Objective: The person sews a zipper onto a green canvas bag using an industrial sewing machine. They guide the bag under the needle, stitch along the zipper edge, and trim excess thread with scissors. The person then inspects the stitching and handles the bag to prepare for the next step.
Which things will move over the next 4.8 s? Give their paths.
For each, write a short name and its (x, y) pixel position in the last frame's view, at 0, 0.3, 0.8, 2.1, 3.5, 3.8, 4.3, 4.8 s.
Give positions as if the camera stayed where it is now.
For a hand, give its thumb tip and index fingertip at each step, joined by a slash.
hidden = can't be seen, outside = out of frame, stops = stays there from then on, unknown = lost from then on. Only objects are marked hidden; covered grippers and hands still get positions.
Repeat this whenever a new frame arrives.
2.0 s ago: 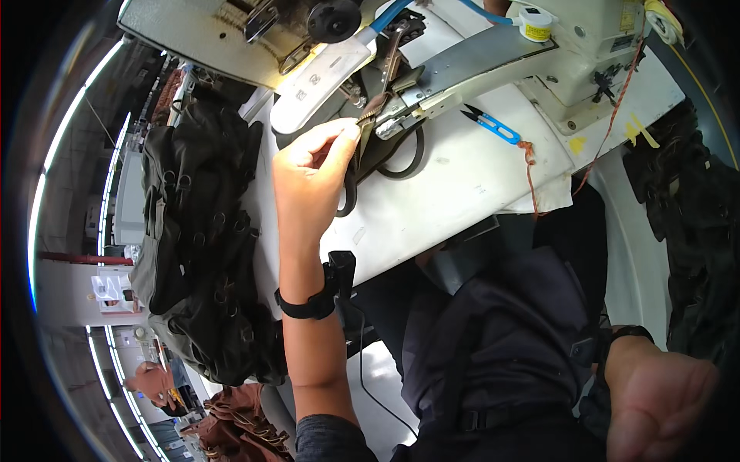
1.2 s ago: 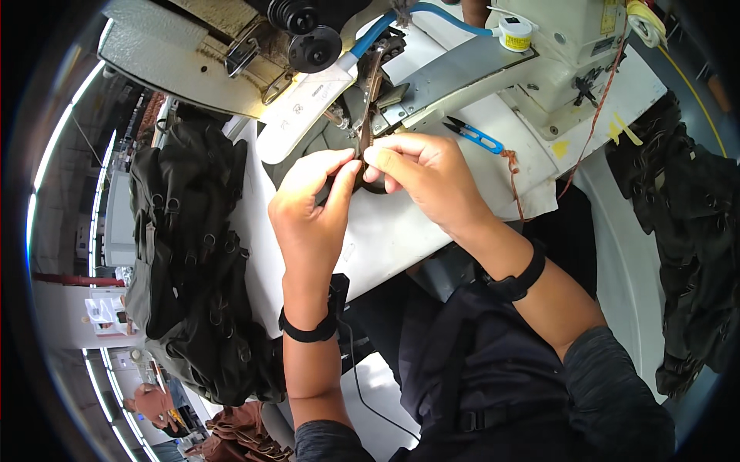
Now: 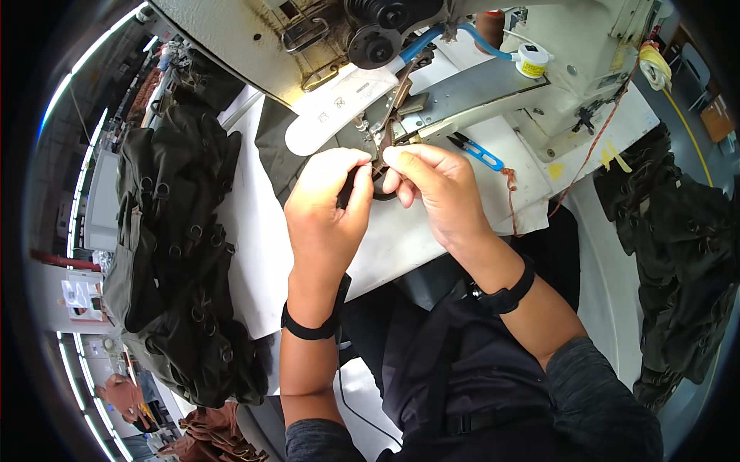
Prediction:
green canvas bag with zipper: (301, 159) (303, 157) (312, 153) (330, 150) (309, 158) (304, 158) (289, 154) (288, 149)
left hand: (366, 171)/(365, 154) (365, 171)/(361, 159) (362, 162)/(357, 153) (358, 174)/(360, 162) (359, 178)/(369, 160) (358, 178)/(369, 160) (351, 175)/(359, 159) (352, 175)/(359, 154)
right hand: (395, 152)/(381, 161) (390, 156)/(377, 164) (382, 157)/(383, 174) (379, 161)/(376, 176) (394, 150)/(387, 164) (386, 153)/(379, 169) (377, 167)/(369, 172) (374, 167)/(374, 168)

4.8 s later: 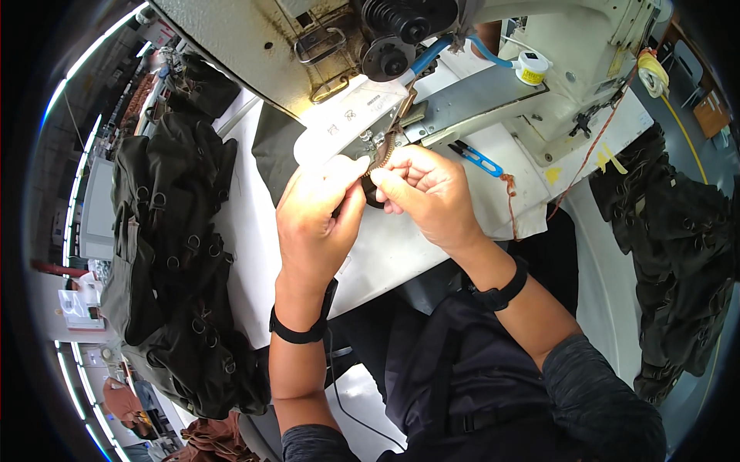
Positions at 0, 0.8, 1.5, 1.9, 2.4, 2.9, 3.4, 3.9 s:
green canvas bag with zipper: (289, 159) (293, 164) (302, 166) (317, 158) (327, 154) (300, 165) (300, 182) (290, 176)
left hand: (354, 185)/(361, 164) (362, 182)/(369, 165) (364, 179)/(362, 170) (358, 171)/(360, 169) (363, 170)/(364, 169) (356, 185)/(367, 167) stops
right hand: (376, 177)/(376, 178) (382, 167)/(380, 177) (396, 159)/(387, 170) (392, 166)/(384, 177) (402, 171)/(384, 183) (393, 160)/(385, 180) (386, 170)/(380, 181) (386, 166)/(384, 181)

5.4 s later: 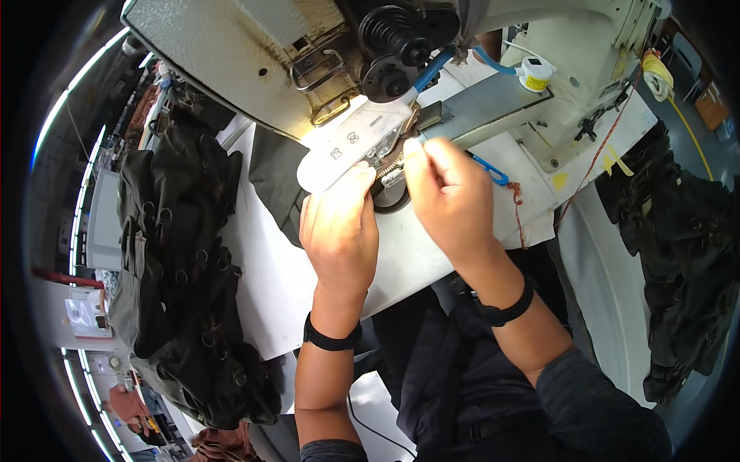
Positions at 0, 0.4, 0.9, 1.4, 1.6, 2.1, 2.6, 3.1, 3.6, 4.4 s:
green canvas bag with zipper: (295, 191) (294, 191) (290, 182) (289, 179) (286, 183) (284, 184) (334, 198) (380, 286) (363, 282) (362, 283)
left hand: (362, 186)/(369, 174) (359, 189)/(365, 177) (361, 185)/(365, 176) (361, 184)/(365, 176) (359, 183)/(363, 174) (358, 181)/(364, 173) (346, 155)/(351, 139) (360, 186)/(356, 172) (343, 173)/(347, 166) (344, 185)/(347, 178)
right hand: (408, 148)/(416, 163) (388, 129)/(407, 165) (391, 141)/(414, 166) (389, 141)/(413, 164) (388, 142)/(414, 165) (389, 140)/(419, 164) (389, 138)/(400, 163) (385, 139)/(393, 156) (435, 171)/(426, 170) (390, 187)/(392, 212)

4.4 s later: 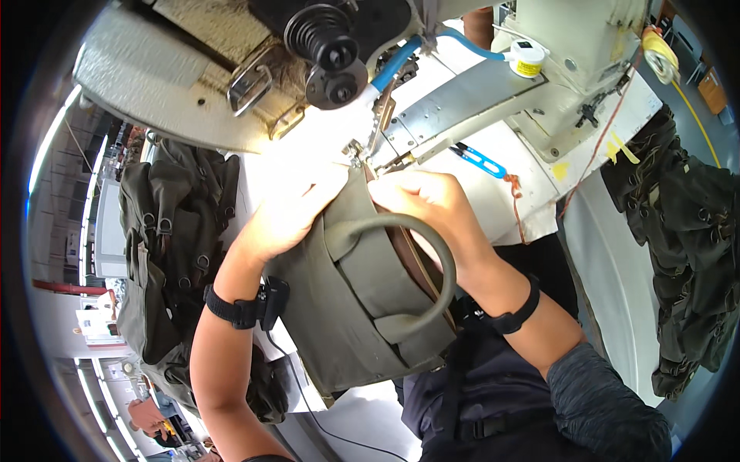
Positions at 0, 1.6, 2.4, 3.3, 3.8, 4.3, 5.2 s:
green canvas bag with zipper: (356, 283) (360, 283) (355, 266) (351, 262) (348, 269) (357, 271) (361, 287)
left hand: (335, 184)/(339, 176) (352, 168)/(356, 151) (350, 146)/(354, 115) (328, 153)/(322, 149) (323, 174)/(321, 164) (342, 126)/(334, 113) (415, 315)/(429, 311)
right hand: (378, 184)/(382, 210) (393, 221)/(393, 229) (389, 181)/(382, 173) (420, 185)/(412, 180) (398, 188)/(392, 178) (380, 180)/(379, 190) (440, 283)/(448, 311)

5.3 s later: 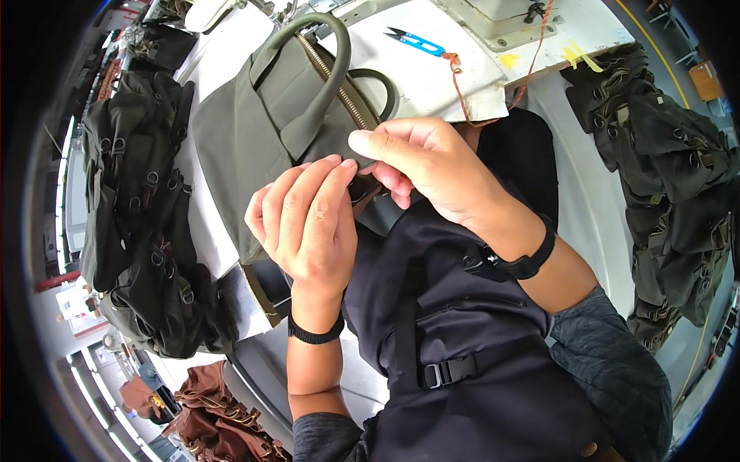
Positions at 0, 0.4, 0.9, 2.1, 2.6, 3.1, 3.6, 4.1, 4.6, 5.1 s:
green canvas bag with zipper: (268, 139) (272, 137) (248, 130) (263, 111) (255, 96) (243, 85) (240, 85) (232, 77) (229, 73) (231, 69)
left hand: (337, 176)/(348, 164) (341, 178)/(346, 168) (360, 127)/(369, 86) (372, 183)/(323, 120) (354, 143)/(314, 93) (330, 119)/(302, 74) (322, 102)/(293, 61) (312, 76)/(274, 43) (306, 69)/(286, 40) (287, 63)/(280, 45)
right hand: (358, 136)/(372, 174) (354, 145)/(360, 178) (362, 151)/(367, 178) (357, 161)/(361, 195) (342, 125)/(348, 159) (326, 97)/(333, 132) (314, 81)/(328, 112) (299, 52)/(302, 80) (315, 37)/(312, 56) (308, 37)/(301, 53)

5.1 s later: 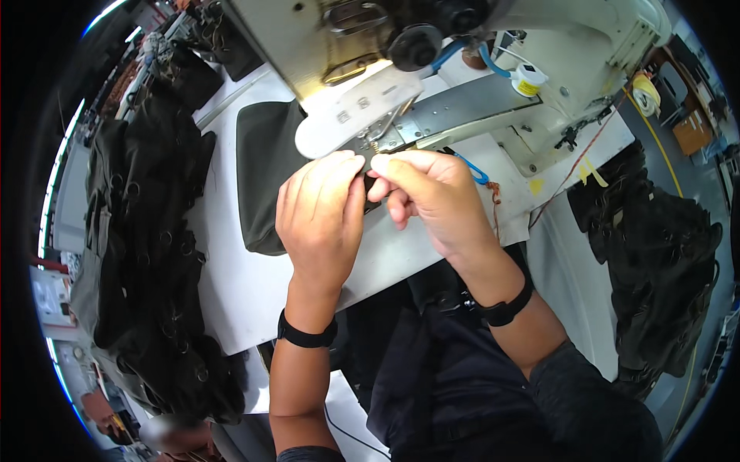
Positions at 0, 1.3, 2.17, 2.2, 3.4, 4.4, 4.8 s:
green canvas bag with zipper: (295, 167) (284, 175) (281, 178) (280, 179) (345, 228) (343, 258) (351, 266)
left hand: (356, 178)/(358, 162) (349, 163)/(348, 152) (345, 166)/(348, 156) (344, 165)/(347, 156) (375, 245)/(339, 255) (339, 154)/(342, 134) (331, 159)/(322, 166)
right hand: (387, 160)/(372, 172) (378, 125)/(373, 139) (377, 127)/(382, 149) (376, 128)/(381, 149) (382, 124)/(383, 136) (424, 166)/(411, 164) (384, 192)/(370, 192)

